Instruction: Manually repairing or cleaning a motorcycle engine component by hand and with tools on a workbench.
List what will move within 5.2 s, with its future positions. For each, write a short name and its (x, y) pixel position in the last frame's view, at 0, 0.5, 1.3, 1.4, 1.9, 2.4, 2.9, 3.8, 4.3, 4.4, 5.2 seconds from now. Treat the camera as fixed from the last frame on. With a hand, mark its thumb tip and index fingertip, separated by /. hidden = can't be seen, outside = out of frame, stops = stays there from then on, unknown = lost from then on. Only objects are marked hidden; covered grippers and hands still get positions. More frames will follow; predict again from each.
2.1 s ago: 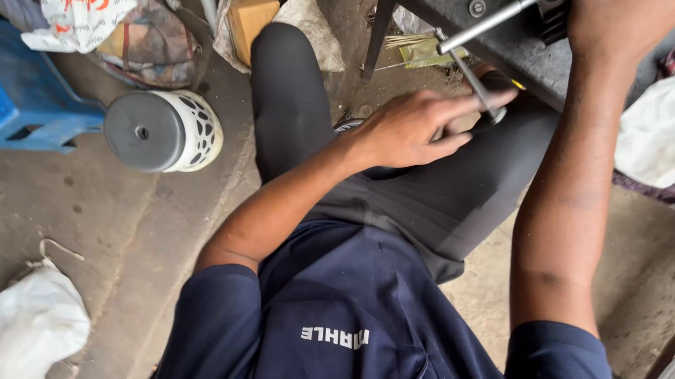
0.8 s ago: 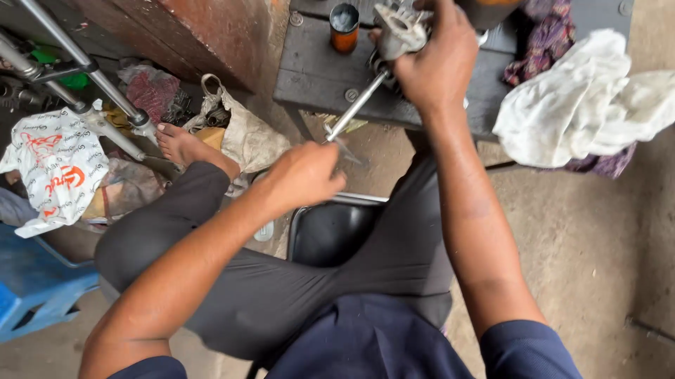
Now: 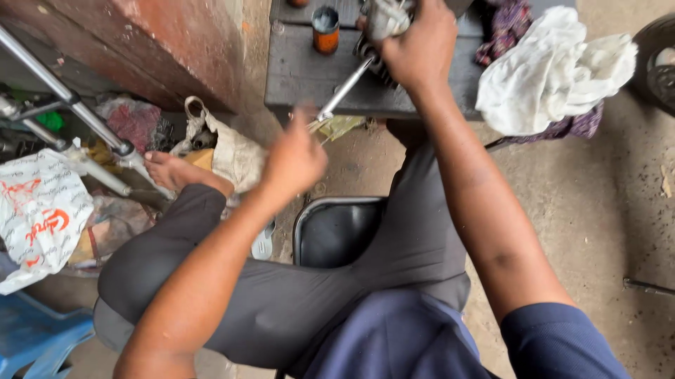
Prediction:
T-handle socket wrench: (339, 96) (332, 109) (335, 106) (338, 103) (335, 103) (339, 103) (337, 101) (335, 95) (335, 95) (334, 95) (344, 100)
left hand: (315, 145)/(305, 109) (340, 173)/(355, 132) (298, 123)/(299, 81) (308, 160)/(305, 132) (320, 138)/(311, 145) (310, 165)/(303, 111) (325, 135)/(318, 132) (309, 151)/(306, 105) (335, 163)/(348, 132) (305, 119)/(300, 112) (330, 167)/(331, 139)
right hand: (362, 22)/(398, 1) (363, 36)/(398, 11) (360, 35)/outside (373, 36)/(397, 0) (362, 33)/(396, 2) (365, 35)/(399, 9) (382, 38)/(396, 3) (382, 39)/(403, 2) (369, 33)/(396, 2) (366, 26)/outside (376, 32)/(405, 4)

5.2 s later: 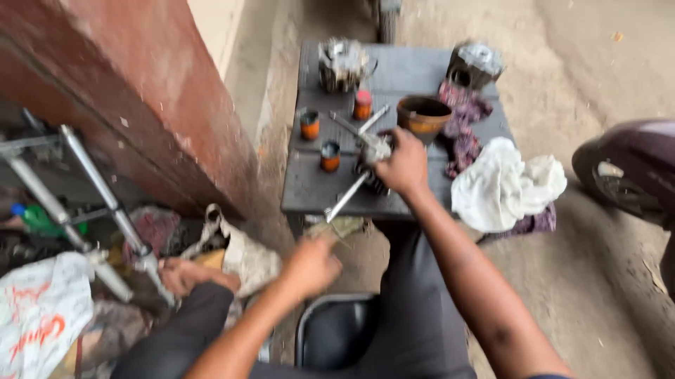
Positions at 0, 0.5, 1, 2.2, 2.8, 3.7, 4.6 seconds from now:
T-handle socket wrench: (342, 201) (336, 205) (333, 203) (330, 204) (337, 202) (334, 202) (327, 204)
finned metal cylinder head: (373, 157) (365, 162) (367, 156) (362, 159) (368, 156) (367, 156) (359, 155)
left hand: (333, 257)/(333, 233) (333, 239)/(333, 226) (314, 228)/(306, 196) (346, 256)/(342, 243) (338, 263)/(335, 242) (320, 227)/(321, 227) (329, 267)/(325, 248)
right hand: (362, 153)/(381, 135) (360, 159)/(372, 139) (360, 152)/(373, 134) (345, 151)/(371, 133) (352, 151)/(378, 125) stops

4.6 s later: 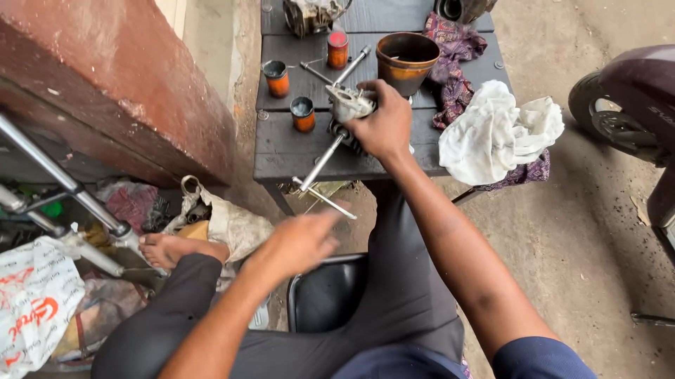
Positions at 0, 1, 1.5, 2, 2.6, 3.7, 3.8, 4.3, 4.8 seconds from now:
left hand: (322, 233)/(317, 214) (300, 223)/(302, 193) (327, 215)/(331, 195) (286, 193)/(266, 162) (309, 200)/(308, 166) (308, 195)/(306, 191) (286, 192)/(267, 163) (333, 241)/(334, 204) (320, 212)/(318, 184)

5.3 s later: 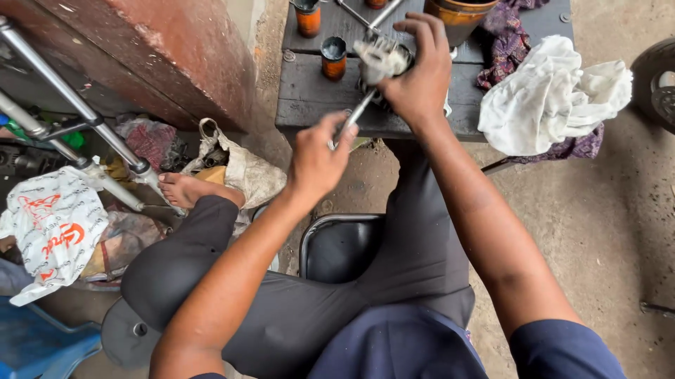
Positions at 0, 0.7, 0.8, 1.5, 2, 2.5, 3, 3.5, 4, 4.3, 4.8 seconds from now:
left hand: (353, 127)/(343, 114) (341, 129)/(351, 142) (346, 146)/(339, 138) (335, 140)/(348, 159) (350, 185)/(329, 160) (354, 174)/(358, 159) (313, 177)/(302, 142) (370, 208)/(386, 170) (329, 144)/(327, 111) (363, 182)/(366, 153) (297, 138)/(300, 101)
right hand: (370, 57)/(401, 27) (361, 62)/(398, 19) (364, 57)/(407, 16) (363, 68)/(401, 26) (351, 65)/(402, 13) (363, 59)/(401, 23) (362, 55)/(398, 26) (363, 53)/(398, 28) (363, 56)/(399, 30) (360, 61)/(398, 35) (368, 52)/(399, 33)

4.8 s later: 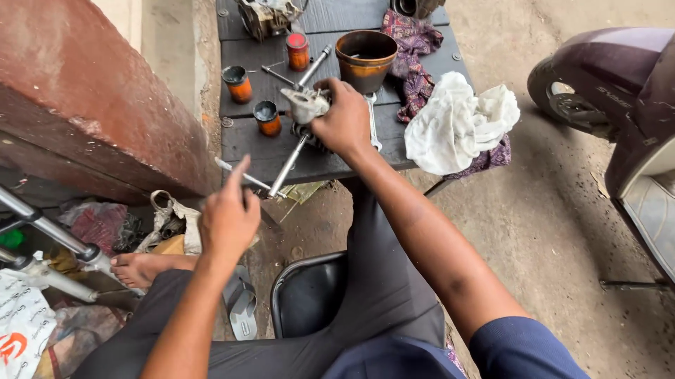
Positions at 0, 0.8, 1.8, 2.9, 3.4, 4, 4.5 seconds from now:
T-handle socket wrench: (284, 172) (289, 170) (296, 165) (286, 169) stops
left hand: (250, 192)/(247, 159) (263, 206)/(249, 172) (297, 221)/(287, 203) (281, 211)/(270, 167) (280, 228)/(262, 194) (277, 201)/(282, 174) (270, 209)/(270, 184)
right hand: (297, 109)/(321, 89) (295, 108)/(321, 86) (296, 110)/(328, 71) (300, 112)/(315, 75) (304, 110)/(317, 76) (310, 118)/(319, 81) (305, 114)/(321, 75)

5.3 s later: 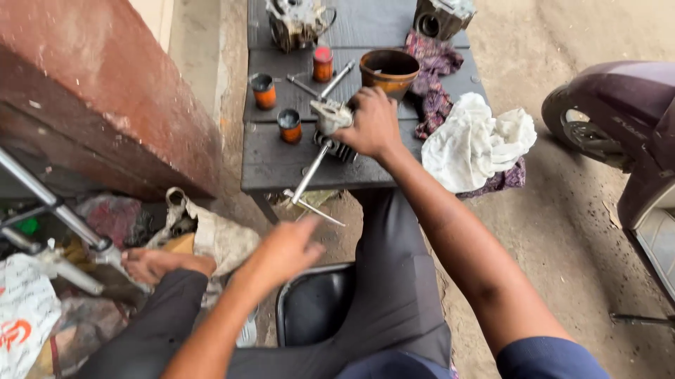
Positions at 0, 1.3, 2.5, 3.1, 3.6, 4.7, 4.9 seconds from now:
left hand: (305, 238)/(300, 219) (266, 196)/(266, 167) (299, 227)/(298, 201) (288, 202)/(294, 174) (275, 217)/(271, 196) (265, 190)/(266, 164) (323, 235)/(321, 211)

